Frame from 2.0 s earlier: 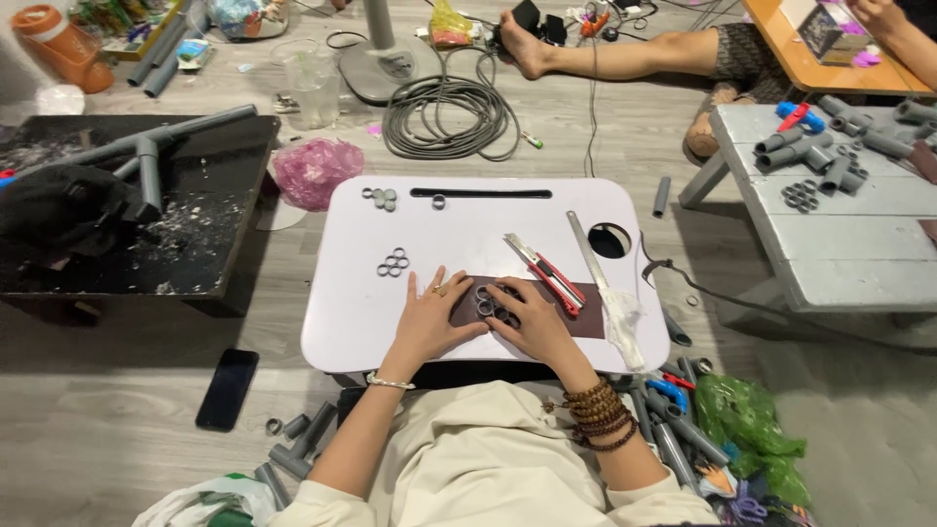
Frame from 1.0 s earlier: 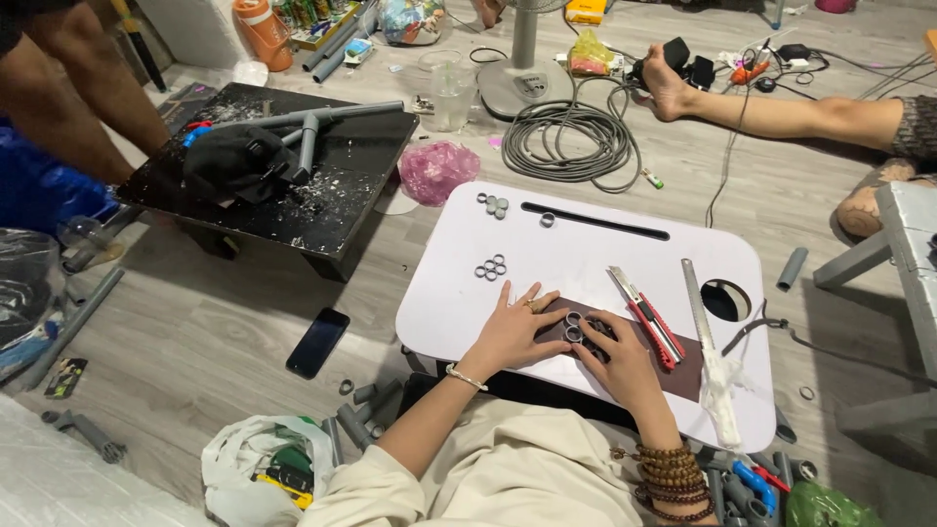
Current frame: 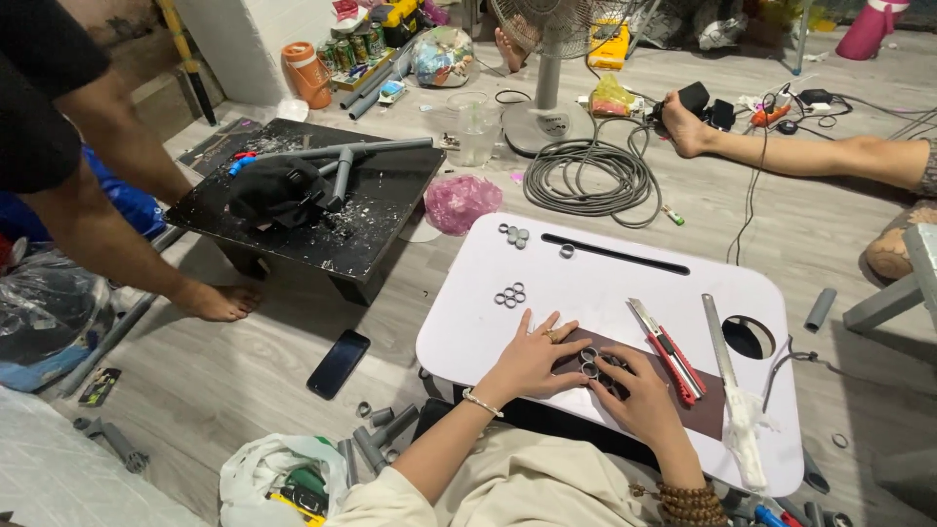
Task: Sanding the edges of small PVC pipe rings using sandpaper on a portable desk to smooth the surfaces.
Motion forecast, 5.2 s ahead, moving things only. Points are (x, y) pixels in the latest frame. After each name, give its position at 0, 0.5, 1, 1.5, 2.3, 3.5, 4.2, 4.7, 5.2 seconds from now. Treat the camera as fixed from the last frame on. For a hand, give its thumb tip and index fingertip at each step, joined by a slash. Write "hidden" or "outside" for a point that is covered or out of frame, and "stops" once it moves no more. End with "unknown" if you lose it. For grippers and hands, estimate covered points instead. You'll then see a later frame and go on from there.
right hand: (592, 386)/(594, 362) (589, 388)/(594, 361) (590, 389)/(594, 364) (589, 388)/(598, 364) (590, 388)/(600, 366) (688, 357)/(722, 315) (591, 395)/(598, 363) (600, 386)/(597, 364) (606, 379)/(606, 353)

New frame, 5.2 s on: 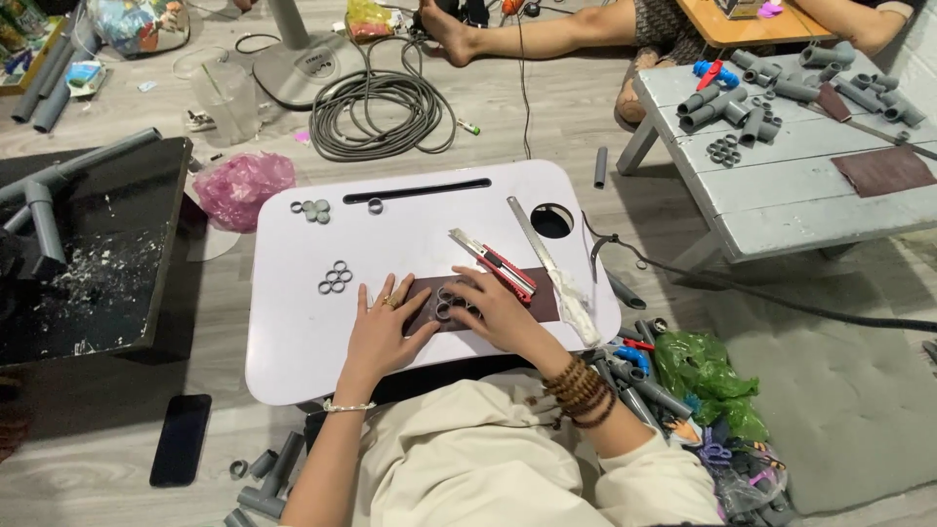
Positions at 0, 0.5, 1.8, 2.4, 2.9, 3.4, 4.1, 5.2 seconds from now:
cluster of grey PVC rings: (455, 303) (453, 299) (448, 299) (441, 298) (437, 297) (450, 304) (444, 304) (451, 296)
right hand: (453, 312)/(445, 288) (450, 318)/(439, 303) (448, 316)/(437, 298) (461, 291)/(462, 272) (445, 325)/(433, 291) (457, 293)/(447, 282) (451, 323)/(444, 297) (461, 322)/(448, 294)

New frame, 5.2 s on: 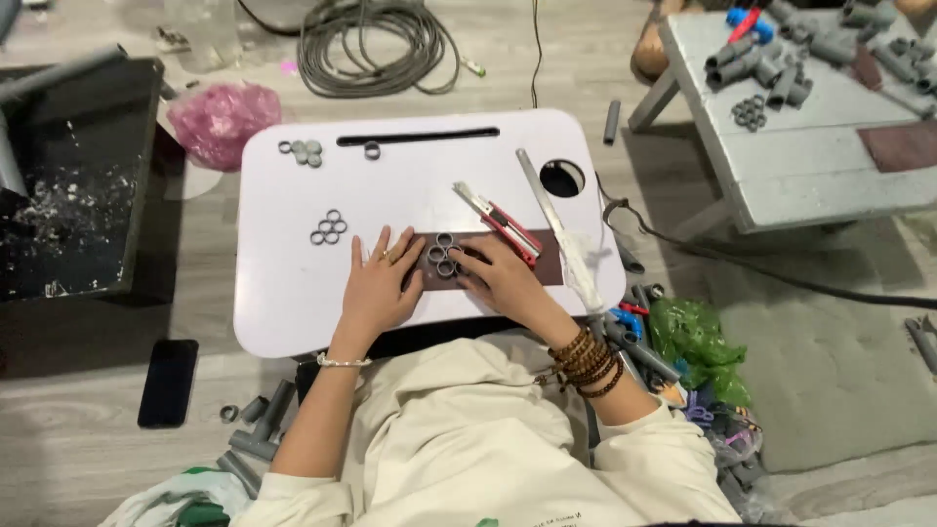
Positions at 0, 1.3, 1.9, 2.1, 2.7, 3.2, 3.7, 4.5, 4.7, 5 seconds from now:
cluster of grey PVC rings: (451, 256) (446, 260) (449, 255) (446, 251) (447, 258) (448, 261) (443, 250) (479, 254) (478, 265) (467, 264)
right hand: (461, 284)/(449, 254) (451, 280)/(441, 249) (450, 274)/(436, 247) (449, 270)/(434, 246) (464, 277)/(437, 253) (461, 280)/(436, 258) (461, 282)/(440, 254) (481, 250)/(481, 226) (464, 289)/(462, 268) (465, 299)/(454, 269)

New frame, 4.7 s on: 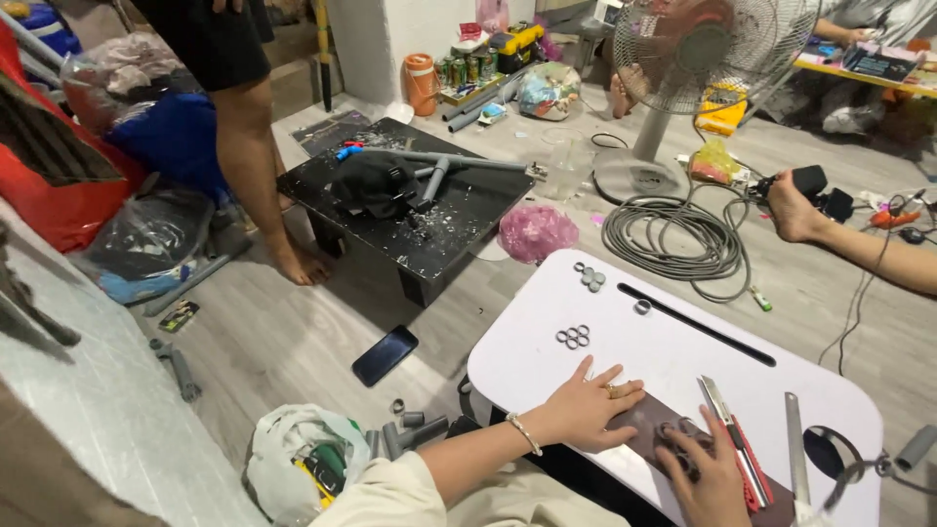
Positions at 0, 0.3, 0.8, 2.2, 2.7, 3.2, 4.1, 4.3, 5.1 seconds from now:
cluster of grey PVC rings: (682, 445) (672, 435) (666, 427) (665, 424) (667, 420) (671, 423) (700, 440) (706, 439) (676, 447)
brown sandpaper sheet: (706, 461) (706, 461) (706, 461) (706, 461) (706, 461) (702, 454) (704, 441) (705, 439) (695, 443)
left hand: (628, 433)/(639, 392) (625, 434)/(635, 392) (630, 430)/(636, 387) (632, 420)/(637, 380) (635, 421)/(643, 372) (639, 417)/(651, 373) (649, 399)/(669, 377) (650, 418)/(670, 378) (618, 424)/(622, 396)
right hand: (658, 456)/(667, 436) (655, 466)/(659, 430) (649, 455)/(656, 422) (642, 439)/(650, 411) (645, 442)/(656, 410) (653, 442)/(663, 411) (690, 460)/(696, 426) (697, 461)/(701, 429) (656, 463)/(660, 430)

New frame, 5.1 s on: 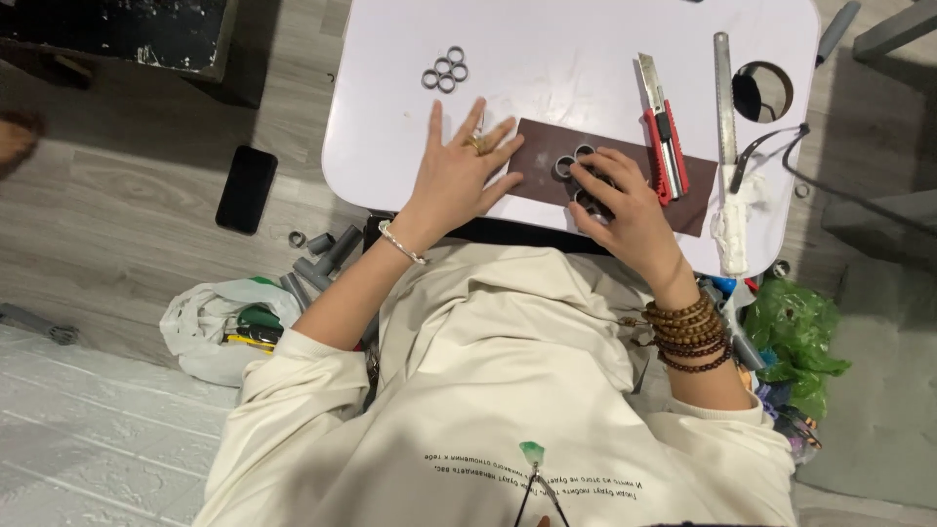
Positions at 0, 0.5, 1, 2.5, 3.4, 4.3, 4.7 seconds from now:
cluster of grey PVC rings: (586, 177) (583, 176) (574, 172) (550, 154) (563, 161) (550, 146) (555, 150)
right hand: (567, 202)/(567, 164) (566, 204)/(560, 166) (551, 205)/(558, 166) (533, 181)/(539, 145) (540, 186)/(548, 151) (529, 171)/(540, 136) (533, 176)/(544, 142)

